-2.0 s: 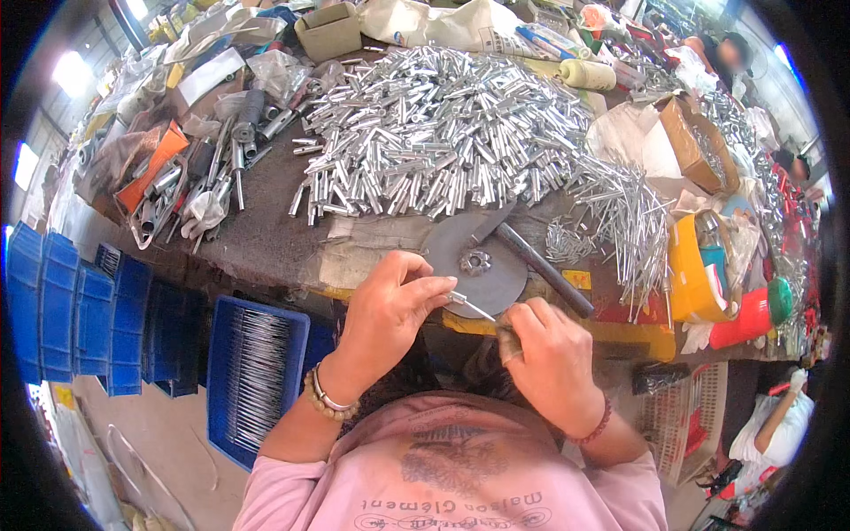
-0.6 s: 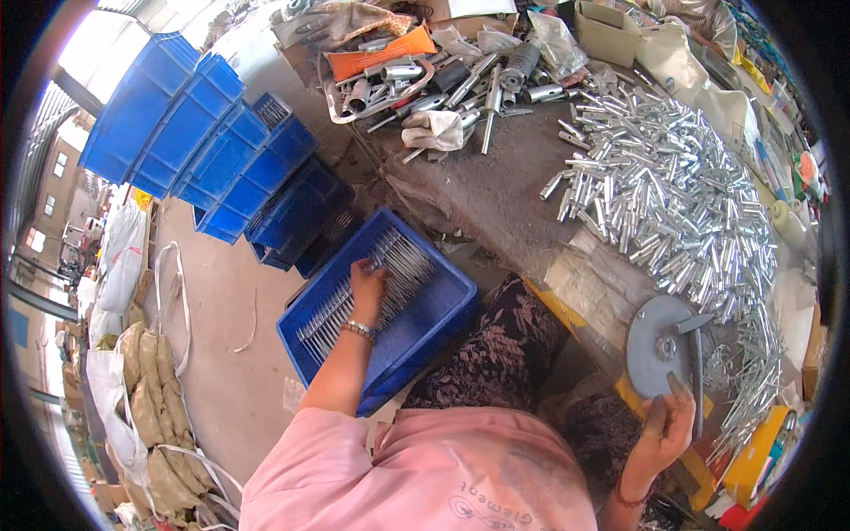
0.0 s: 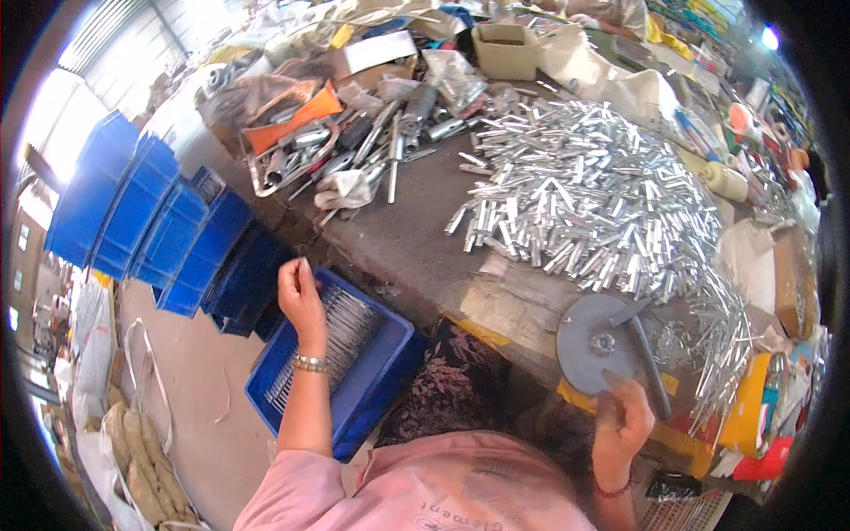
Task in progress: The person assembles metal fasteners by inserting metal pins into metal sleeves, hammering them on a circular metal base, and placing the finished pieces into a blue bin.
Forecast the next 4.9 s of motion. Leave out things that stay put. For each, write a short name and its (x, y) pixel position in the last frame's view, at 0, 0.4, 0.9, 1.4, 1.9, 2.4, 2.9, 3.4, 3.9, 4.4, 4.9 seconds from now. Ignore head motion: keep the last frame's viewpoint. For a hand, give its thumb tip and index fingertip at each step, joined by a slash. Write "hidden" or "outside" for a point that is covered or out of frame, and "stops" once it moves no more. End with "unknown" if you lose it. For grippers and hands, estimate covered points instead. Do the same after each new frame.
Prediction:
silver metal sleeve: hidden hidden (504, 271) (571, 356) (567, 357) (566, 359) (558, 358) (563, 359) (566, 361) stops
long thin metal pin: hidden hidden (701, 373) (648, 400) (595, 377) (595, 373) (592, 373) (596, 374) (598, 375) hidden hidden
left hand: (306, 263)/(306, 263) (437, 217)/(442, 185) (502, 268)/(504, 250) (563, 360)/(571, 348) (555, 360)/(562, 348) (554, 363)/(562, 350) (545, 364)/(554, 355) (551, 364)/(558, 355) (556, 366)/(563, 354) stops
right hand: (603, 395)/(609, 379) (602, 405)/(611, 393) (695, 381)/(712, 360) (648, 397)/(668, 372) (610, 392)/(612, 390) (610, 384)/(613, 382) (643, 376)/(649, 372) (665, 376)/(672, 369) (676, 373)/(680, 368) (594, 368)/(597, 360) (598, 368)/(602, 359)

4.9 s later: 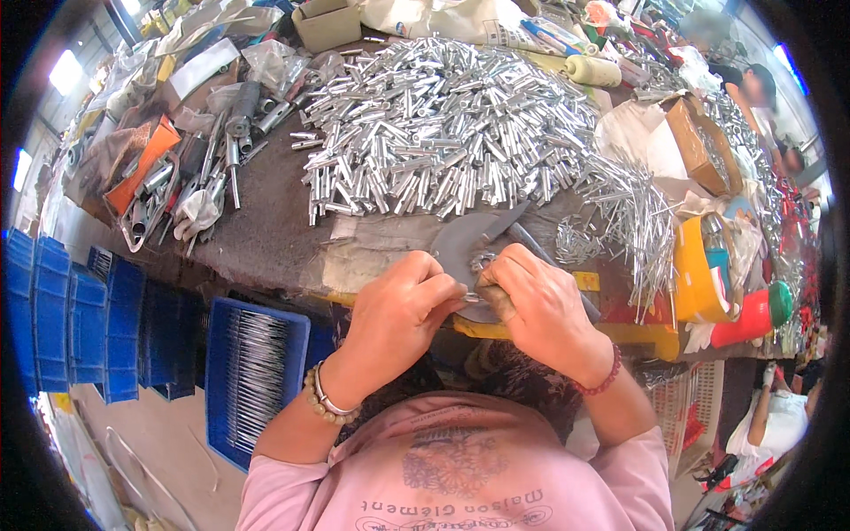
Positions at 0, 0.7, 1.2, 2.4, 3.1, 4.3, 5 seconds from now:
dark-handled hammer: (530, 243) (530, 243) (523, 291) (510, 301) (534, 286) (544, 260) (544, 260)
silver metal sleeve: (464, 296) (463, 295) (463, 295) (458, 294) (465, 295) (458, 302) (285, 315)
long thin metal pin: hidden hidden (496, 300) (516, 288) (499, 291) (473, 348) (324, 353)
left hand: (455, 304)/(452, 294) (447, 304)/(452, 290) (453, 305)/(455, 288) (451, 303)/(449, 289) (444, 307)/(470, 288) (442, 330)/(430, 280) (292, 329)/(275, 309)
right hand: (495, 294)/(495, 283) (498, 302)/(495, 289) (547, 324)/(539, 287) (527, 346)/(513, 313) (541, 321)/(538, 275) (476, 377)/(478, 360) (515, 314)/(516, 283)

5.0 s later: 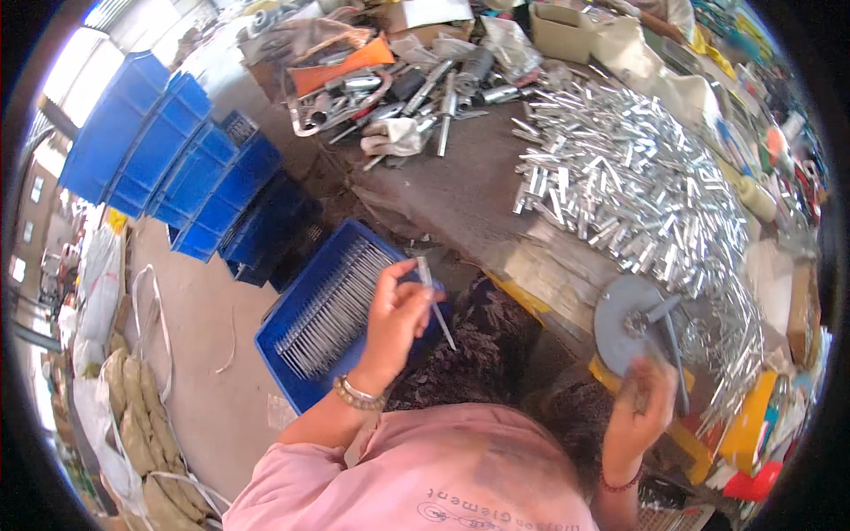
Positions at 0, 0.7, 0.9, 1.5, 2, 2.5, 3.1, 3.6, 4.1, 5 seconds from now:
silver metal sleeve: hidden hidden hidden hidden (485, 188) (589, 323) (598, 333) stops
left hand: (427, 289)/(417, 263) (357, 247)/(349, 240) (353, 243)/(340, 243) (450, 189)/(445, 172) (473, 196)/(482, 156) (575, 327)/(597, 302) (592, 338)/(598, 327) (587, 339)/(594, 325) stops
right hand: (627, 375)/(645, 350) (632, 373)/(666, 344) (631, 371)/(661, 343) (617, 371)/(639, 343) (640, 403)/(658, 387) (713, 378)/(723, 370) (638, 368)/(640, 364) (631, 372)/(633, 366) (628, 367)/(628, 365) (677, 358)/(677, 351)

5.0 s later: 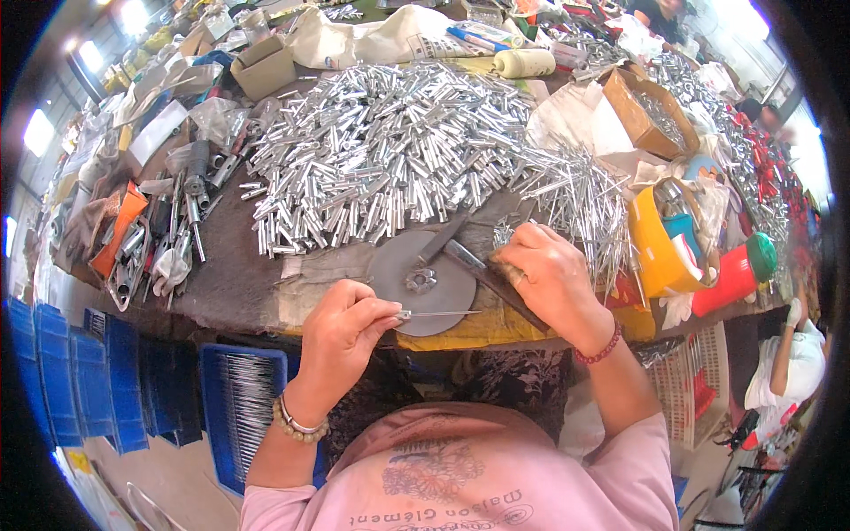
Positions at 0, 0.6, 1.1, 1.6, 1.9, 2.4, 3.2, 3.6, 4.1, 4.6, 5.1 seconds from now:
dark-handled hammer: (485, 275) (485, 275) (485, 275) (485, 275) (485, 275) (485, 275) (466, 298) (492, 296) (458, 284) (484, 261) (484, 261)
long thin metal pin: (445, 313) (446, 312) (445, 313) (447, 312) (432, 311) (435, 310) (440, 309) (438, 298) (440, 301) (434, 341) (414, 369)
left hand: (390, 321)/(390, 307) (392, 319)/(392, 307) (393, 321)/(391, 307) (399, 322)/(394, 309) (397, 320)/(395, 306) (401, 321)/(394, 309) (397, 320)/(396, 302) (394, 323)/(393, 305) (394, 320)/(395, 304) (393, 316)/(391, 301) (390, 350)/(370, 310)
right hand: (513, 266)/(507, 261) (547, 255)/(545, 243) (540, 273)/(540, 264) (541, 266)/(541, 253) (442, 313)/(439, 302) (426, 311)/(423, 300) (490, 326)/(466, 295) (508, 329)/(486, 302) (474, 308)/(457, 272) (456, 364)/(457, 341) (422, 399)/(420, 382)

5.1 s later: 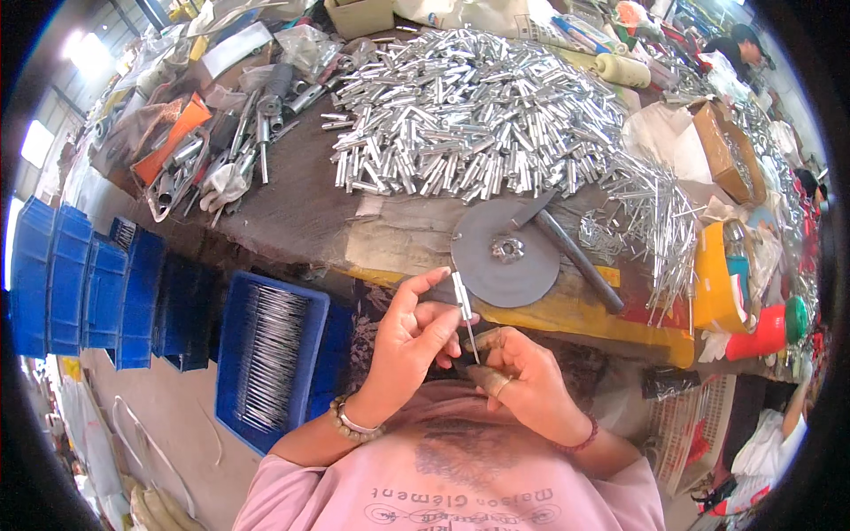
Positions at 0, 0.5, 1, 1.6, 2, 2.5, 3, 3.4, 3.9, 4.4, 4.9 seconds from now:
silver metal sleeve: (461, 295) (301, 298) (264, 296) hidden hidden hidden hidden hidden hidden hidden hidden
long thin metal pin: (473, 341) (332, 330) hidden hidden hidden hidden hidden hidden hidden hidden hidden
silver metal sleeve: hidden hidden hidden hidden hidden (377, 171) (393, 214) (458, 269) (479, 271) (502, 258) (505, 255)
left hand: (456, 316)/(441, 271) (309, 307)/(294, 294) (267, 295)/(254, 297) (237, 222)/(234, 214) (389, 167)/(363, 139) (387, 186)/(376, 164) (398, 225)/(401, 202) (452, 266)/(461, 247) (476, 283)/(478, 264) (489, 276)/(486, 264) (494, 277)/(487, 263)
right hand: (473, 373)/(474, 356) (549, 294)/(560, 255) (551, 293)/(556, 255) (526, 305)/(537, 265) (537, 298)/(543, 263) (523, 284)/(539, 256) (623, 280)/(628, 267) (613, 208)/(608, 205) (634, 248)/(632, 250) (628, 254)/(629, 241) (628, 254)/(631, 242)

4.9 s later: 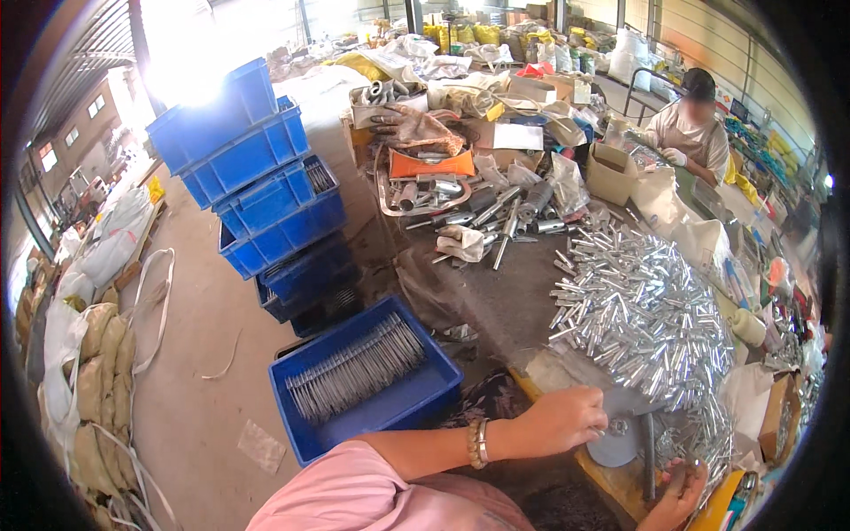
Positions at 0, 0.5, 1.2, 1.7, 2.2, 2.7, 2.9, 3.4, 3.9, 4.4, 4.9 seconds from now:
long thin metal pin: (677, 466) (650, 447) (649, 451) stops
right hand: (678, 465)/(684, 459) (643, 453)/(653, 444) (641, 455)/(651, 450) (643, 457)/(654, 449) (645, 456)/(653, 451) (639, 460)/(653, 458) (637, 461)/(649, 460) stops

